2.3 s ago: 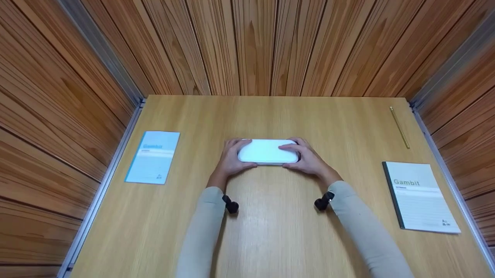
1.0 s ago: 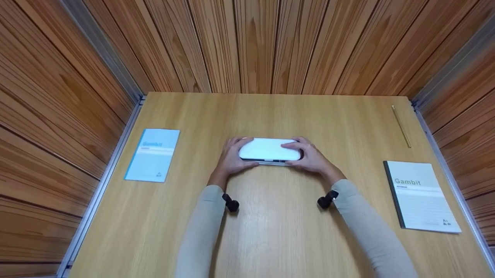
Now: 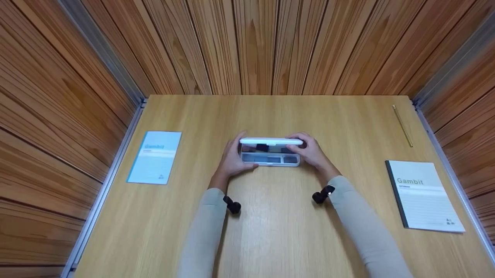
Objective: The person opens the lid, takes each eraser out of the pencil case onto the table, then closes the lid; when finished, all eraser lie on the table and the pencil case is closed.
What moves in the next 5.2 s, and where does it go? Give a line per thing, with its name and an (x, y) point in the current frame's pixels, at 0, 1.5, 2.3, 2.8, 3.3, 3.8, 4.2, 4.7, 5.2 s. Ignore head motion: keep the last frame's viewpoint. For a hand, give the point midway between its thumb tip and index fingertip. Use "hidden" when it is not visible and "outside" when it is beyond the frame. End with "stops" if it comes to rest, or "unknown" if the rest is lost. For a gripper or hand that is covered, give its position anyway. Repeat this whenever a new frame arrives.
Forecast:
right hand: (290, 143) (295, 130) (306, 136) (295, 142) (293, 148) (290, 150) (288, 149) (288, 149) (293, 146)

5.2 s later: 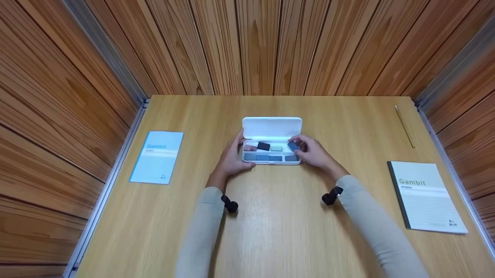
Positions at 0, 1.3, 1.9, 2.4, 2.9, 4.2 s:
blue eraser: (293, 146) (322, 140) (341, 140) stops
right hand: (295, 146) (327, 139) (346, 139) (346, 140) (341, 139) (293, 145)

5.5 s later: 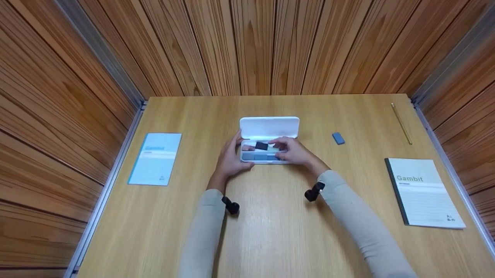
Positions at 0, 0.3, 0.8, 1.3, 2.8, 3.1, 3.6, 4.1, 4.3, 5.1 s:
light green eraser: (274, 148) (274, 148) (275, 148) (276, 145) (297, 139) (306, 138) (319, 137) (325, 141) stops
right hand: (275, 149) (274, 150) (276, 151) (280, 146) (300, 140) (309, 139) (323, 138) (329, 142) stops

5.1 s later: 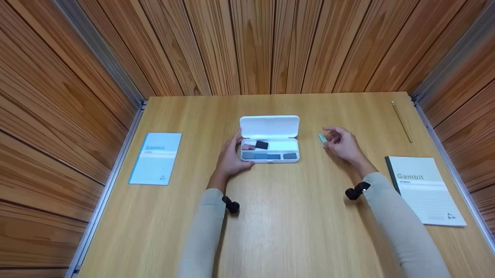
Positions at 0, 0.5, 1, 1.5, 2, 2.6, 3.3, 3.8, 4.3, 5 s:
right hand: (328, 137) (316, 139) (300, 143) (285, 143) (271, 142) (266, 146) (263, 149) (263, 148) (267, 146) (272, 142)

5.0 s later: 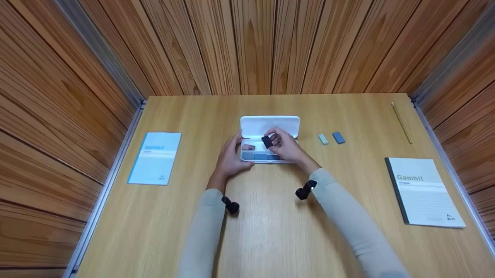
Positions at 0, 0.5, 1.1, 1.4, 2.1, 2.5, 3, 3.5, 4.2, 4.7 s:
black eraser: (267, 141) (273, 141) (293, 139) (306, 138) (338, 139) (350, 140) stops
right hand: (272, 142) (279, 142) (298, 140) (311, 140) (344, 140) (355, 141) (355, 142) (351, 140) (322, 143) (296, 147)

